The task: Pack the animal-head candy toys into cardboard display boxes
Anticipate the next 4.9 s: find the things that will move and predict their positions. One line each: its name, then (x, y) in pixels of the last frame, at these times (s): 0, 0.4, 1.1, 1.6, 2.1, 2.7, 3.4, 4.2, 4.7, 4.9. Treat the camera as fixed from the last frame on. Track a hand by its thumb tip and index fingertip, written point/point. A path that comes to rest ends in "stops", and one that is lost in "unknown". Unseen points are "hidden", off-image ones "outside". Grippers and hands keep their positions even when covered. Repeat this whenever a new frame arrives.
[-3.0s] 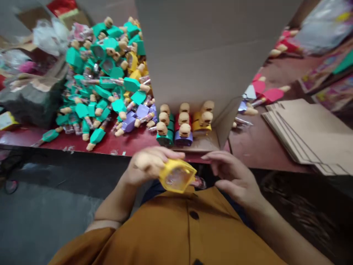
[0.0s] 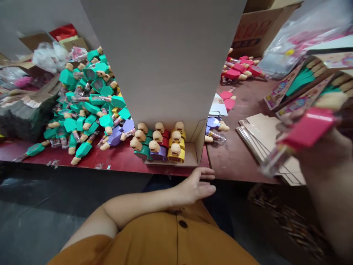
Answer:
red animal-head candy toy: (268, 112) (232, 168) (192, 141) (193, 140) (192, 133) (189, 131) (190, 128) (194, 132) stops
red animal-head candy toy: (229, 104) (229, 104) (229, 104) (229, 104) (229, 104) (229, 104) (229, 104) (244, 127) (260, 154) (259, 203)
left hand: (218, 190)/(218, 178) (214, 184)/(211, 178) (186, 138)/(188, 128) (187, 138)/(190, 129) (187, 137)/(190, 128) (186, 137)/(187, 127) (184, 137)/(185, 126) (181, 136)/(185, 127) (230, 199)/(223, 172) (227, 202)/(231, 231)

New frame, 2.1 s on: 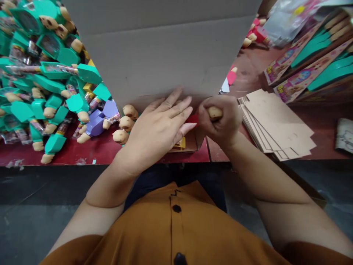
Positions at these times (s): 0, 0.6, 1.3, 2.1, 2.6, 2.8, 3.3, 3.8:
red animal-head candy toy: (197, 118) (195, 115) (194, 110) (198, 115) stops
red animal-head candy toy: (237, 76) (237, 76) (237, 76) (263, 104) (299, 143) (298, 210) (223, 139) (202, 136)
left hand: (194, 124)/(196, 111) (193, 124)/(192, 109) (192, 124)/(190, 108) (187, 123)/(190, 109) (258, 205)/(240, 166) (253, 207)/(250, 232) (214, 195)/(212, 187) (191, 169)/(194, 161)
right hand: (196, 113)/(197, 114) (193, 113)/(196, 108) (191, 109)/(195, 98) unknown

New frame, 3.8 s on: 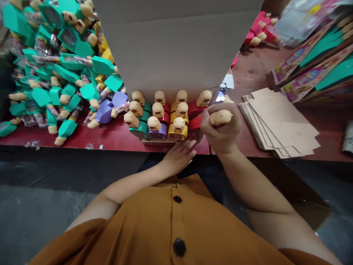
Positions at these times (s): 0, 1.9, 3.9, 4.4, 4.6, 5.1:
red animal-head candy toy: hidden (292, 125) (200, 131) (200, 131) (200, 131) hidden
printed cardboard display box with lid: (171, 77) (171, 77) (171, 77) (173, 64) (174, 66) (176, 144)
left hand: (190, 160)/(194, 153) (204, 173)/(208, 162) unknown
right hand: (204, 114)/(208, 116) (316, 96)/(308, 106) (222, 131)/(243, 94) (299, 52)/(260, 44) (337, 21)/(234, 58) (197, 185)/(201, 167)

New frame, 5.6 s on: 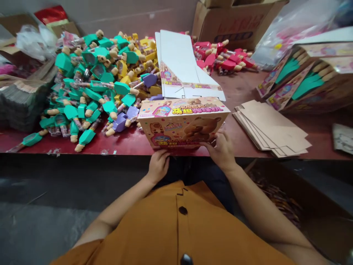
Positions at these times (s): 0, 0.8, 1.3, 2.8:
left hand: (167, 154)/(168, 150) (180, 154)/(186, 147) (157, 143)/(152, 142) (139, 107)/(135, 100)
right hand: (201, 139)/(209, 139) (200, 143)/(210, 145) (200, 140)/(210, 145) (219, 124)/(211, 104)

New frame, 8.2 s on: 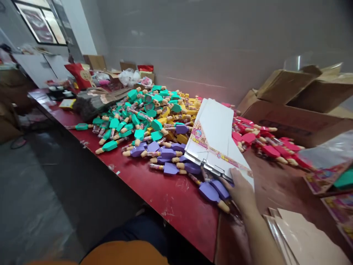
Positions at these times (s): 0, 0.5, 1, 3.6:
white folding display box blank: (216, 141) (218, 137) (213, 136) (196, 231)
right hand: (223, 176)/(228, 169) (230, 179)/(232, 161) (239, 180)/(231, 174) outside

